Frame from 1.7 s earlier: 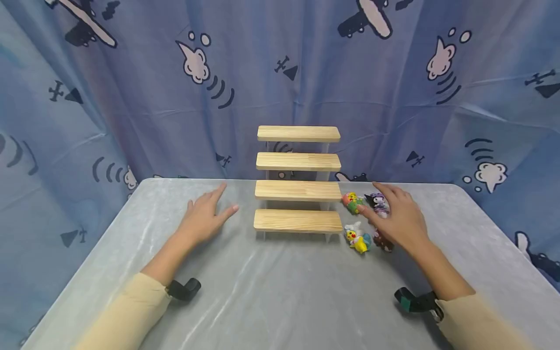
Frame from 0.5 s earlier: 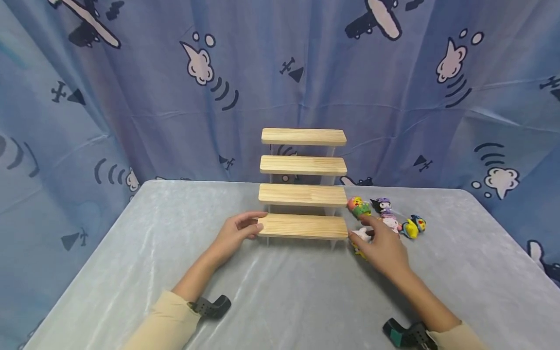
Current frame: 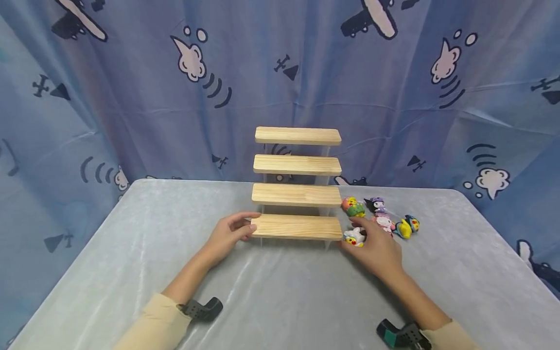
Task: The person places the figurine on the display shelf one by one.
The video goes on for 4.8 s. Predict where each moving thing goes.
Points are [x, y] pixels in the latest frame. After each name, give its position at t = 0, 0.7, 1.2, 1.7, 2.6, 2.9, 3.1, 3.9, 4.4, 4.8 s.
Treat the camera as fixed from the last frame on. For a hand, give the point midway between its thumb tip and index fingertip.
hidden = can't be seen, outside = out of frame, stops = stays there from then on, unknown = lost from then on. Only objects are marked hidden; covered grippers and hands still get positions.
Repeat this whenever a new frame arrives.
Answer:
yellow figurine with white hood: [354, 237] [357, 237] [358, 236] [359, 233] [358, 233] [360, 230] [360, 228] [346, 216] [339, 218] [333, 220]
right hand: [353, 229] [354, 231] [354, 231] [359, 230] [358, 228] [360, 225] [360, 222] [346, 209] [340, 212] [334, 215]

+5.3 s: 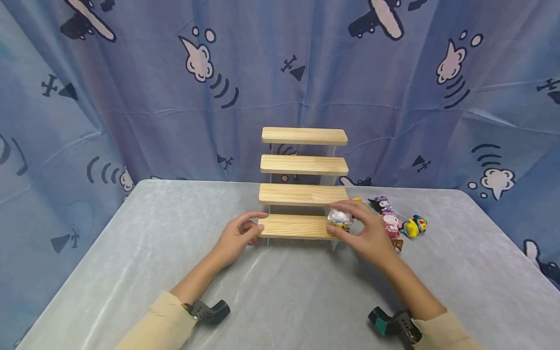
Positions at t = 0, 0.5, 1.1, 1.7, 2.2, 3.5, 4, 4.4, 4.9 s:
yellow figurine with white hood: [339, 221] [342, 219] [342, 220] [334, 218] [328, 218] [299, 216] [294, 216] [286, 214] [286, 214]
right hand: [340, 216] [346, 218] [348, 220] [342, 218] [336, 218] [305, 215] [301, 214] [294, 214] [293, 214]

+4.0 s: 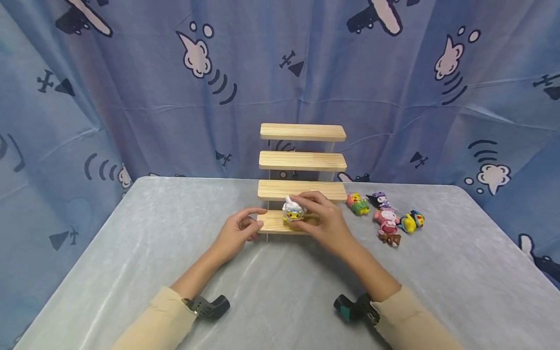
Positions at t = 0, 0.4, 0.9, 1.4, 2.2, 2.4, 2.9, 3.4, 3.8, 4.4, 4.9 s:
yellow figurine with white hood: [293, 212] [285, 211] stops
right hand: [300, 210] [293, 210] [292, 210] [287, 210] [303, 207] [317, 207] [353, 206] [373, 194] [369, 181] [363, 184] [361, 189]

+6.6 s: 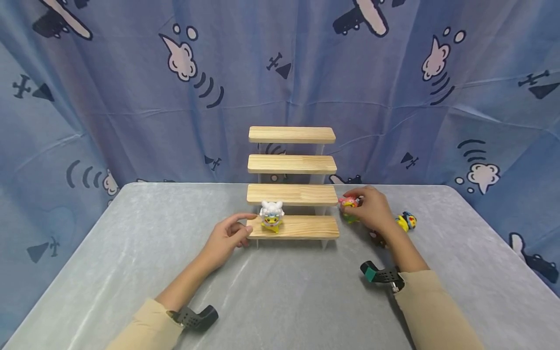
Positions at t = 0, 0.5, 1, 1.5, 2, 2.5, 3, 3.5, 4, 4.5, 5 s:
green figurine with pink hood: [349, 208] [350, 210] [351, 209] [350, 205] [350, 202] [339, 206] [326, 211] [315, 214] [310, 215] stops
right hand: [352, 203] [355, 203] [356, 205] [355, 201] [352, 198] [342, 203] [330, 207] [318, 209] [315, 211] [316, 214] [316, 216]

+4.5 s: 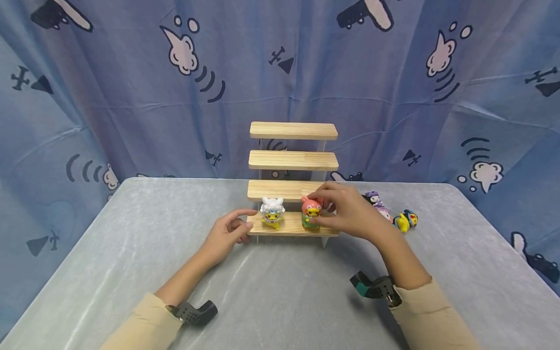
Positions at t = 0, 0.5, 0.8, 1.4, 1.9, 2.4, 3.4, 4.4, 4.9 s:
right hand: [318, 212] [317, 214] [313, 214] [314, 211] [309, 211] [311, 210] [381, 172] [402, 195] [408, 201]

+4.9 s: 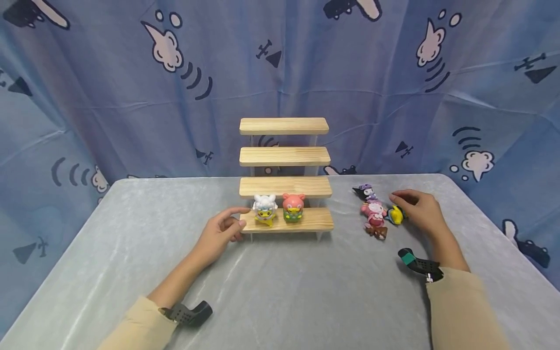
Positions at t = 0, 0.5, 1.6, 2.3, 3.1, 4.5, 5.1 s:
yellow figurine with dark blue hood: [396, 214] [397, 213] [397, 203] [393, 201] [391, 198] stops
right hand: [401, 194] [406, 203] [405, 193] [400, 196] [397, 190] [394, 187] [389, 191]

